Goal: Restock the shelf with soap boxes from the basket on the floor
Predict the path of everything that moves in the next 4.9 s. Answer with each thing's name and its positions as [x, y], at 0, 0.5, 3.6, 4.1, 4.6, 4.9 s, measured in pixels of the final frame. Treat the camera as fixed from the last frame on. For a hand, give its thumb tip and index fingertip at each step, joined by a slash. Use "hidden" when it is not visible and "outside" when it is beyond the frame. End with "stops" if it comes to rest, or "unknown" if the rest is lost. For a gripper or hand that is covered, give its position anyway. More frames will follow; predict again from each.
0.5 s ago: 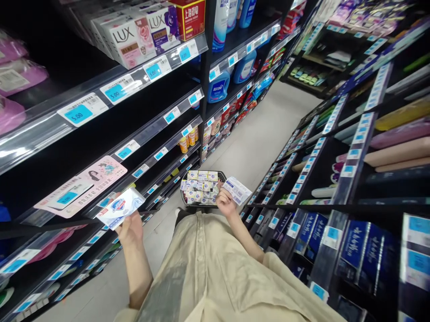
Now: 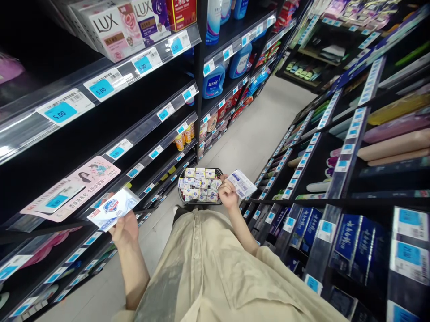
white and blue soap box: [241, 184] [244, 183] outside outside outside hidden
white and blue soap box: [114, 208] [120, 202] hidden hidden [146, 149] [131, 179]
left hand: [126, 214]/[104, 197] [132, 208]/[111, 190] unknown

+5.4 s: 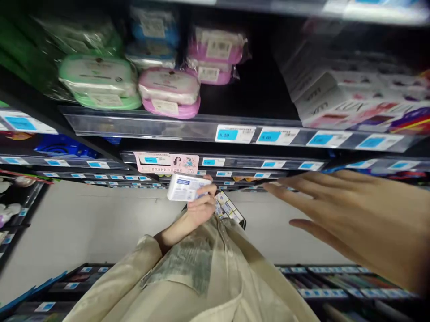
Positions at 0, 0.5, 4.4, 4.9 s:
white and blue soap box: [189, 188] [218, 189] hidden hidden
left hand: [207, 183]/[203, 179] [206, 186]/[204, 181] [207, 245]/[211, 249] [195, 249]/[198, 251]

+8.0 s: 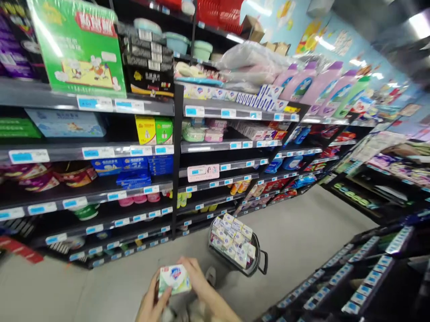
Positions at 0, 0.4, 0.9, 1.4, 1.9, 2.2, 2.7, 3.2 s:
white and green soap box: [174, 279] [181, 292] [173, 290] [150, 303] [137, 308] [137, 308] [141, 300] [160, 305]
right hand: [181, 255]/[177, 270] [187, 264]/[182, 277] [178, 269]/[175, 280] [164, 301]/[160, 290] [166, 294]/[166, 290] [164, 295]/[164, 293] [167, 290]/[164, 292] [168, 289]/[162, 298]

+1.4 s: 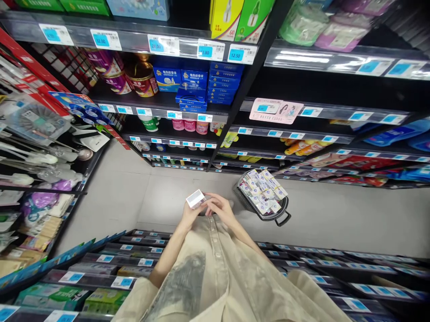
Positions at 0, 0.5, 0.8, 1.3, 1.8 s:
white and green soap box: [196, 199] [185, 197] [185, 197] [188, 194] [202, 202]
left hand: [205, 203]/[202, 195] [194, 198]/[193, 192] [194, 197]/[192, 191] [199, 196]/[193, 188] [197, 201]/[197, 194]

